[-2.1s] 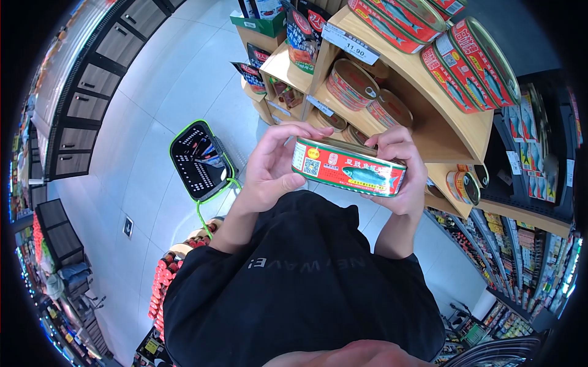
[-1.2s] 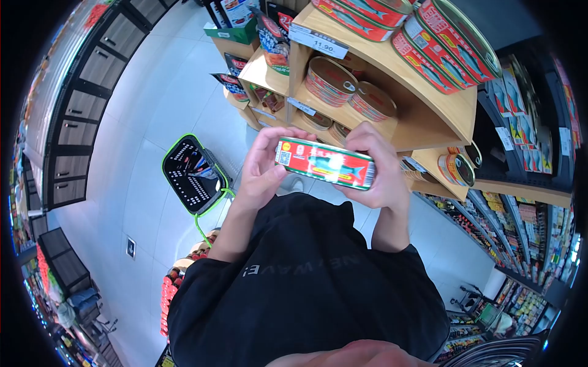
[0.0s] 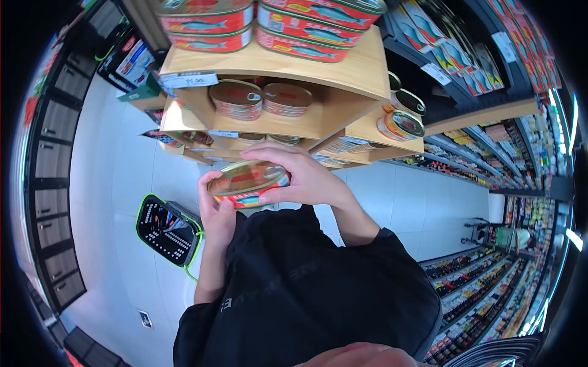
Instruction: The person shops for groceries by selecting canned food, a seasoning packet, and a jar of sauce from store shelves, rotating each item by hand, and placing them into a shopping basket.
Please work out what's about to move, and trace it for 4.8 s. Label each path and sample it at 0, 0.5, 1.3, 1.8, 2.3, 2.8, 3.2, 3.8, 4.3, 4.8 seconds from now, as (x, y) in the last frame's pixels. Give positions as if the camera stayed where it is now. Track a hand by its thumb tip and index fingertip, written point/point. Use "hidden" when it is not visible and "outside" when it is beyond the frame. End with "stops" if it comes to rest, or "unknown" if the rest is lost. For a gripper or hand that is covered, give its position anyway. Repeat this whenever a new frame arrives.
red oval fish can: (248, 183) (298, 198) (410, 118) (408, 119) (396, 125) stops
yellow seasoning packet with green stripes: hidden hidden hidden hidden hidden hidden (196, 140) (109, 224) (65, 208) (68, 192)
left hand: (225, 199)/(220, 172) (294, 218)/(278, 183) (248, 201)/(241, 180) (248, 196)/(244, 176) (218, 192)/(212, 176) (159, 211)/(155, 201) (126, 228)/(124, 222) (123, 230)/(119, 220) (69, 241)/(72, 225) (78, 232)/(83, 217)
right hand: (262, 209)/(246, 152) (310, 218)/(297, 175) (412, 133)/(414, 106) (411, 132)/(413, 105) (331, 148)/(330, 138) (185, 172)/(181, 160) (194, 145)/(202, 139) (97, 210)/(94, 202) (82, 208)/(81, 198) (79, 189)/(80, 176)

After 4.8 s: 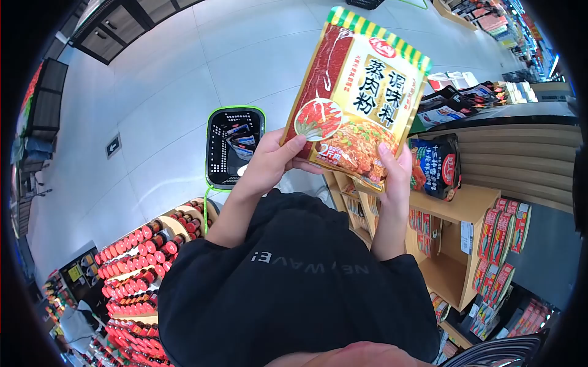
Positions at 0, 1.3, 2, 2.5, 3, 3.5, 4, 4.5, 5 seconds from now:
yellow seasoning packet with green stripes: (356, 101) (341, 95) (344, 101) (347, 102) (349, 104) (350, 101) (351, 97) (357, 101) (371, 106)
left hand: (300, 134)/(317, 130) (292, 141)/(311, 129) (298, 148)/(316, 137) (297, 148)/(317, 136) (287, 142)/(318, 139) (290, 143)/(317, 138) (301, 147)/(321, 141) (306, 145)/(322, 141) (321, 151)/(299, 110)
right hand: (381, 143)/(381, 125) (394, 161)/(377, 138) (391, 157)/(373, 136) (410, 165)/(380, 136) (411, 166)/(380, 137) (403, 162)/(379, 137) (399, 166)/(378, 138) (382, 160)/(373, 140) (368, 165)/(366, 151)

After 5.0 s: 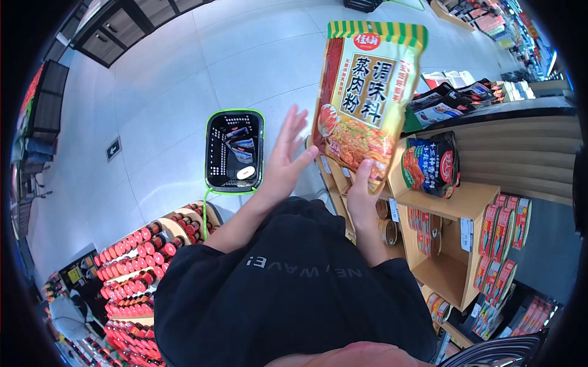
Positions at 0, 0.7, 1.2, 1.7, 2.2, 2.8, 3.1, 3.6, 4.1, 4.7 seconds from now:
yellow seasoning packet with green stripes: (366, 103) (287, 91) (289, 94) (289, 94) (297, 99) (289, 96) (290, 96) stops
left hand: (316, 147)/(294, 107) (212, 123)/(263, 96) (211, 121)/(262, 95) (215, 120)/(265, 96) (224, 120)/(270, 99) stops
right hand: (364, 161)/(362, 148) (335, 169)/(343, 149) (351, 163)/(348, 153) (350, 162)/(348, 162) (348, 166)/(345, 161) (333, 176)/(362, 145) (336, 173)/(363, 142) (343, 171)/(361, 149) (346, 174)/(361, 165) (353, 170)/(358, 166)

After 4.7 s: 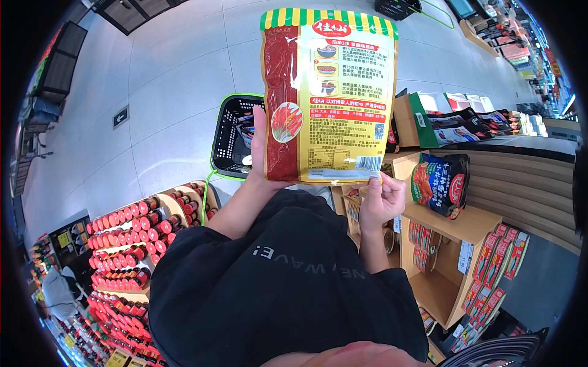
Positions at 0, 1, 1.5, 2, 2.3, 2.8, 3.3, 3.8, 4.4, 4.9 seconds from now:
yellow seasoning packet with green stripes: (329, 97) (327, 97) (327, 94) (324, 92) (325, 91) (325, 92) (354, 119) (348, 142) (270, 167) (246, 156)
right hand: (375, 179)/(380, 176) (373, 178)/(374, 177) (370, 176)/(365, 179) (368, 172)/(362, 176) (368, 172)/(361, 179) (369, 174)/(398, 161) (358, 190)/(378, 139) (365, 168)/(361, 162) (328, 183)/(330, 172) (325, 201)/(326, 194)

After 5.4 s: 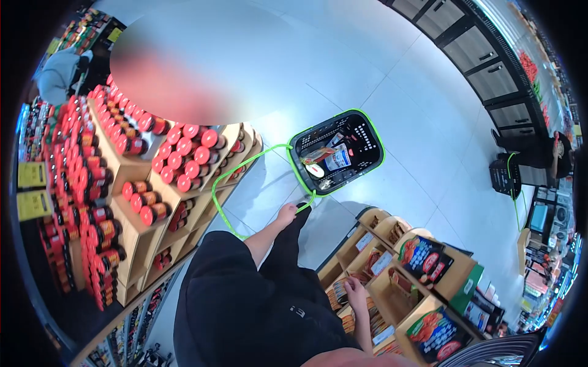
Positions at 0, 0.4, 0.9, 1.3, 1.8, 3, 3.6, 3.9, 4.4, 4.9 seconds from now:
red-lidded chili sauce jar: hidden hidden (98, 168) (98, 168) (97, 169) (123, 259) (132, 279) stops
left hand: (295, 207)/(295, 208) (242, 266)/(243, 267) (183, 239)/(180, 231) (84, 195)/(72, 189) (93, 173)/(79, 170) (85, 278)/(77, 239) (93, 305)/(83, 251) (95, 301)/(87, 251) (96, 304)/(88, 254) (94, 303)/(86, 259)
right hand: (346, 283)/(348, 278) (312, 308)/(315, 305) (307, 303)/(310, 303) (260, 244)/(264, 238) (279, 255)/(284, 251) (109, 300)/(110, 265) (119, 321)/(118, 284) (132, 311)/(109, 298) (118, 317)/(124, 283) (118, 318)/(128, 281)

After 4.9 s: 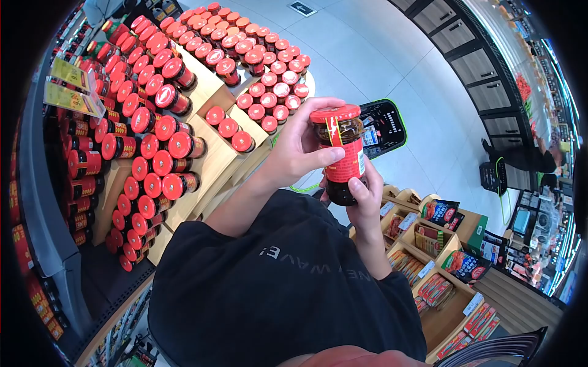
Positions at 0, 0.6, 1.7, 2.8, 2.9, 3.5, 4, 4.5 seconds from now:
red-lidded chili sauce jar: (340, 154) (340, 159) (342, 165) (347, 171) (349, 172) (357, 172) (366, 178) (362, 176)
left hand: (343, 152)/(342, 104) (345, 155)/(340, 108) (337, 163)/(343, 111) (353, 169)/(354, 125) (355, 169)/(355, 125) (371, 184)/(357, 131) (358, 171)/(360, 140) (358, 166)/(352, 137)
right hand: (354, 178)/(337, 153) (356, 181)/(336, 157) (376, 171)/(327, 175) (382, 185)/(336, 185) (382, 184)/(336, 184) (372, 198)/(358, 167) (394, 187)/(347, 179) (388, 192)/(344, 178)

